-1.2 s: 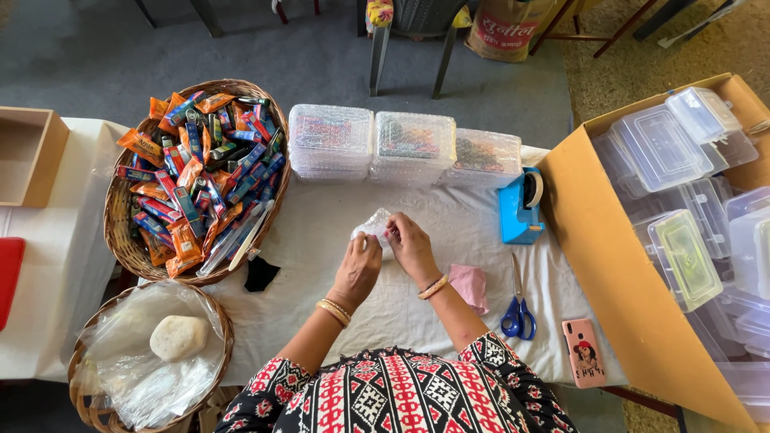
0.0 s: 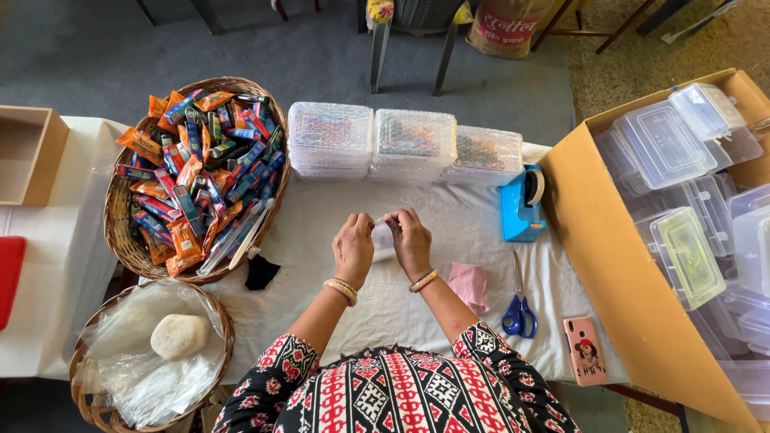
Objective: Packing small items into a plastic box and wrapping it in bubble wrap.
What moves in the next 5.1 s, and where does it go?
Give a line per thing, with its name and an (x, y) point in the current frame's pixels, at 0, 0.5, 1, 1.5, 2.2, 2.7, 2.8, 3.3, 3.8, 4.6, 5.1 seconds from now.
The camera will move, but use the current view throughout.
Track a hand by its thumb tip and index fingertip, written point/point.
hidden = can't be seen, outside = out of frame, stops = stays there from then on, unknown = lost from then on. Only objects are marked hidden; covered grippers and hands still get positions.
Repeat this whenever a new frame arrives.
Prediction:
left hand: (367, 226)/(369, 226) (374, 226)/(374, 219) (370, 226)/(370, 225) (369, 228)/(369, 226) (369, 248)/(371, 232) (367, 254)/(373, 243) (364, 258)/(373, 245) (368, 266)/(379, 243) (371, 264)/(379, 247) (367, 262)/(380, 241) (360, 265)/(376, 242)
right hand: (386, 218)/(391, 218) (386, 220)/(387, 215) (383, 217)/(387, 218) (379, 227)/(383, 222) (385, 239)/(384, 232) (388, 256)/(383, 242) (389, 255)/(384, 242) (389, 257)/(388, 251) (391, 255)/(389, 238) (392, 255)/(392, 234) (536, 234)/(544, 225)

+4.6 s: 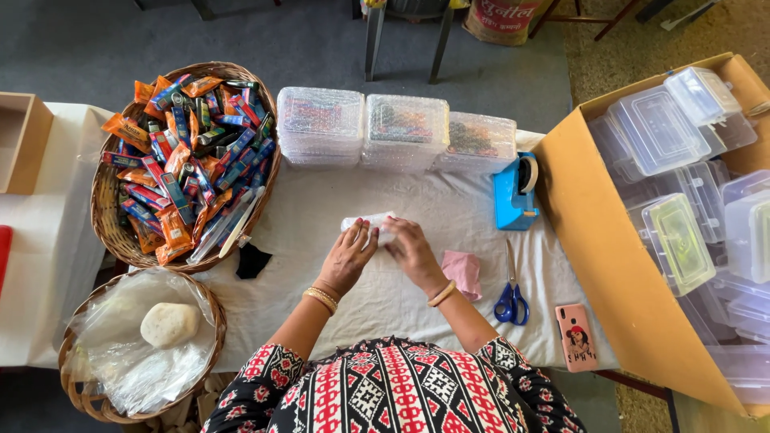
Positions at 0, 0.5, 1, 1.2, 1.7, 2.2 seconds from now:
strip of clear tape: hidden hidden hidden hidden (535, 213) (498, 239)
right hand: (387, 244)/(387, 223) (532, 222)/(542, 213) (521, 201)/(525, 204) (530, 203)/(532, 204) (537, 212)/(547, 211) (500, 229)/(502, 229)

